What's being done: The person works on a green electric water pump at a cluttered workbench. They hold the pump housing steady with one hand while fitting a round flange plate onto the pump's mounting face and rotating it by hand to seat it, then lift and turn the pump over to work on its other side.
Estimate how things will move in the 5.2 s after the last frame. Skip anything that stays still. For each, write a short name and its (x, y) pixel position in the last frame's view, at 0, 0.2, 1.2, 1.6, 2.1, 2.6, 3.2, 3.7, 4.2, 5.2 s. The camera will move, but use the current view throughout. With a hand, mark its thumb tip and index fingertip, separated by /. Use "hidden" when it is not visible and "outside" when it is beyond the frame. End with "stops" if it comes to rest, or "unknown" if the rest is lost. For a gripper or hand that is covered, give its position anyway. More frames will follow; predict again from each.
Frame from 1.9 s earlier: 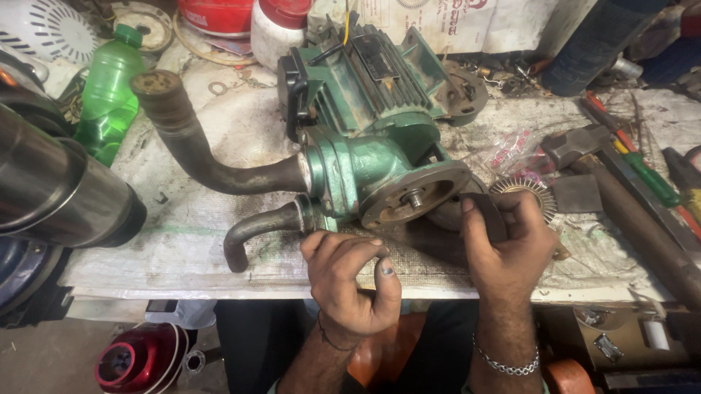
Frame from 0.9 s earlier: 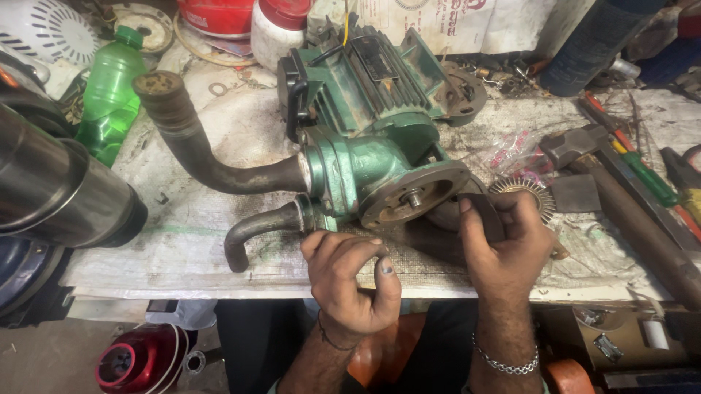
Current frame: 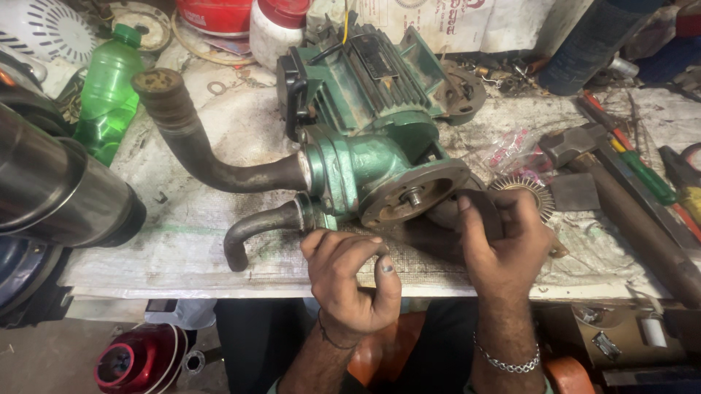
dark sandpaper piece: (483, 212) (473, 215) (429, 229) (443, 234) (446, 232) (444, 230) (447, 237) (444, 244) (438, 252) (414, 216)
left hand: (388, 258)/(376, 241) (387, 257)/(375, 240) (412, 244)/(429, 233) (411, 242)/(424, 223) (434, 254)/(418, 219) (435, 254)/(411, 218) (434, 258)/(431, 227) (428, 253)/(420, 222) (413, 243)/(410, 245) (378, 252)/(370, 233)
right hand: (467, 200)/(481, 204) (455, 208)/(471, 200) (436, 235)/(442, 204) (436, 254)/(432, 230) (452, 248)/(439, 218) (459, 250)/(439, 215) (462, 246)/(470, 239) (442, 254)/(438, 234) (437, 265)/(428, 248) (404, 238)/(410, 204)

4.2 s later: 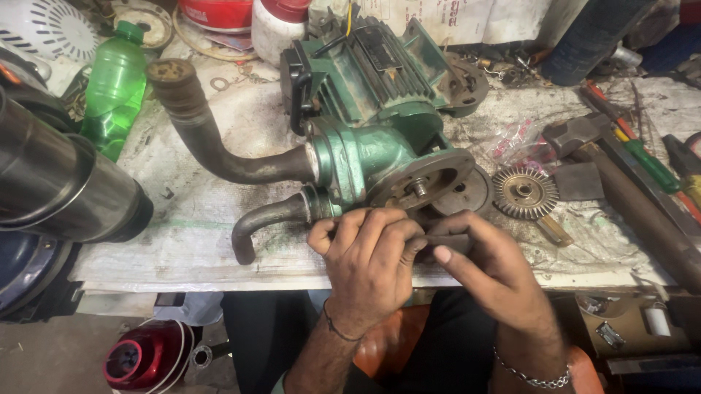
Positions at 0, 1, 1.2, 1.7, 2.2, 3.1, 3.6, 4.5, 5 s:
dark sandpaper piece: (444, 243) (419, 207) (401, 213) (396, 215) (399, 213) (409, 206) (408, 203) (408, 204) (403, 211)
left hand: (418, 234)/(415, 236) (384, 243)/(377, 224) (386, 244)/(376, 226) (389, 245)/(378, 227) (391, 246)/(378, 226) (387, 247)/(376, 227) (386, 245)/(375, 225) (322, 220)/(310, 204) (356, 197)/(325, 177)
right hand: (442, 255)/(433, 240) (410, 229)/(415, 195) (394, 235)/(403, 197) (388, 242)/(405, 196) (397, 226)/(402, 193) (408, 211)/(414, 184) (409, 213)/(414, 186) (403, 216)/(411, 186) (401, 225)/(404, 191)

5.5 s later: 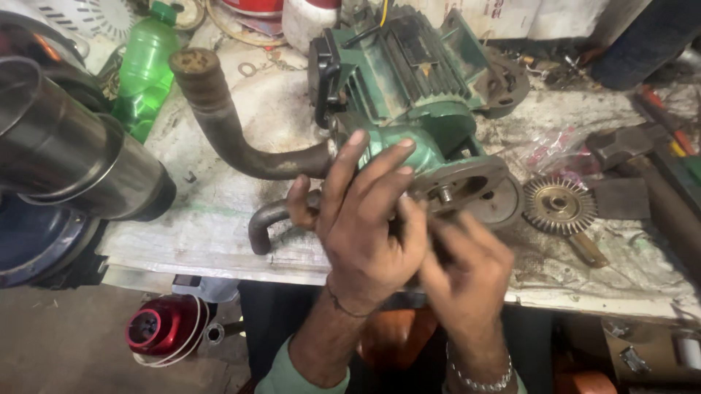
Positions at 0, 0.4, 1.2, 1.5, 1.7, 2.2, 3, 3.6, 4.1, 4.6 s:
dark sandpaper piece: (432, 228) (442, 209) (437, 208) (420, 223) (442, 205) (464, 202) (452, 202) (421, 220) (423, 221) (442, 208)
left hand: (406, 187)/(401, 171) (394, 188)/(405, 176) (411, 188)/(425, 178) stops
right hand: (421, 239)/(425, 208) (439, 220)/(446, 192) (436, 217)/(442, 184) (417, 236)/(420, 201) (441, 218)/(448, 184) (457, 211)/(455, 198) (450, 209)/(454, 185) (421, 235)/(420, 204) (427, 236)/(427, 197) (441, 220)/(444, 186)

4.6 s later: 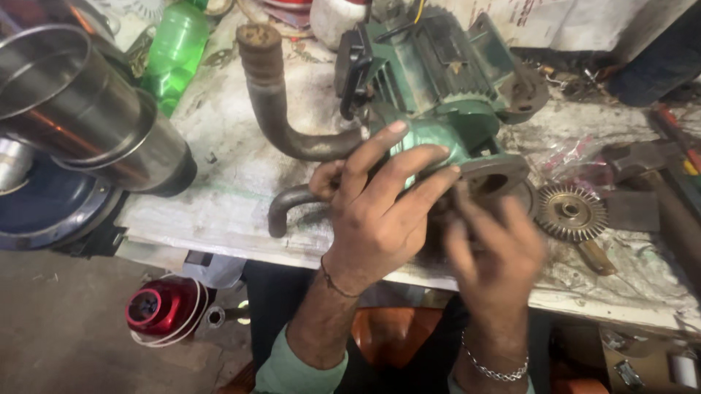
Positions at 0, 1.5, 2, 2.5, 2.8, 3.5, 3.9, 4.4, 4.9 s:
dark sandpaper piece: (459, 205) (433, 217) (462, 201) (475, 199) (480, 201) (463, 200) (446, 217) (453, 209) (441, 218)
right hand: (456, 217)/(463, 183) (433, 236)/(438, 199) (459, 217)/(467, 182) (476, 209)/(484, 175) (476, 210)/(485, 176) (459, 217)/(467, 183) (448, 233)/(452, 198) (453, 235)/(459, 192) (445, 234)/(443, 193)

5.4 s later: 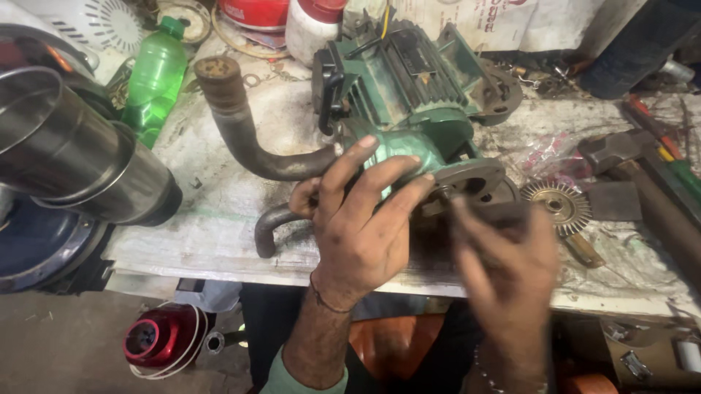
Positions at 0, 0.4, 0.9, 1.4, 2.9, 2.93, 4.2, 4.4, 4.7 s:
dark sandpaper piece: (458, 218) (465, 214) (483, 206) (471, 207) (451, 210) (447, 206) (453, 202) (475, 201) (474, 201)
right hand: (455, 239)/(457, 197) (464, 230)/(467, 195) (477, 216)/(485, 188) (468, 222)/(471, 189) (454, 222)/(455, 193) (456, 220)/(457, 190) (459, 219)/(461, 190) (470, 212)/(473, 181) (471, 214)/(479, 183)

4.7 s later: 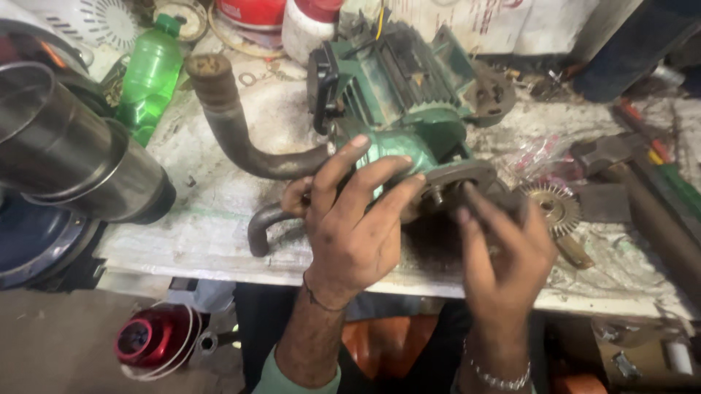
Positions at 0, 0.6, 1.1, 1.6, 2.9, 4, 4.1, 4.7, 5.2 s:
dark sandpaper piece: (467, 201) (468, 199) (456, 201) (441, 207) (450, 203) (458, 201) (442, 202) (441, 202) (455, 199)
left hand: (394, 197)/(417, 183) (395, 199)/(418, 181) (396, 197)/(418, 182) (397, 192)/(418, 183) (422, 201)/(419, 185) (412, 195)/(417, 186) stops
right hand: (463, 214)/(471, 184) (464, 208)/(473, 184) (459, 215)/(462, 185) (443, 221)/(447, 191) (454, 219)/(459, 185) (456, 215)/(462, 184) (448, 221)/(452, 189) (444, 219)/(448, 189) (456, 209)/(462, 178)

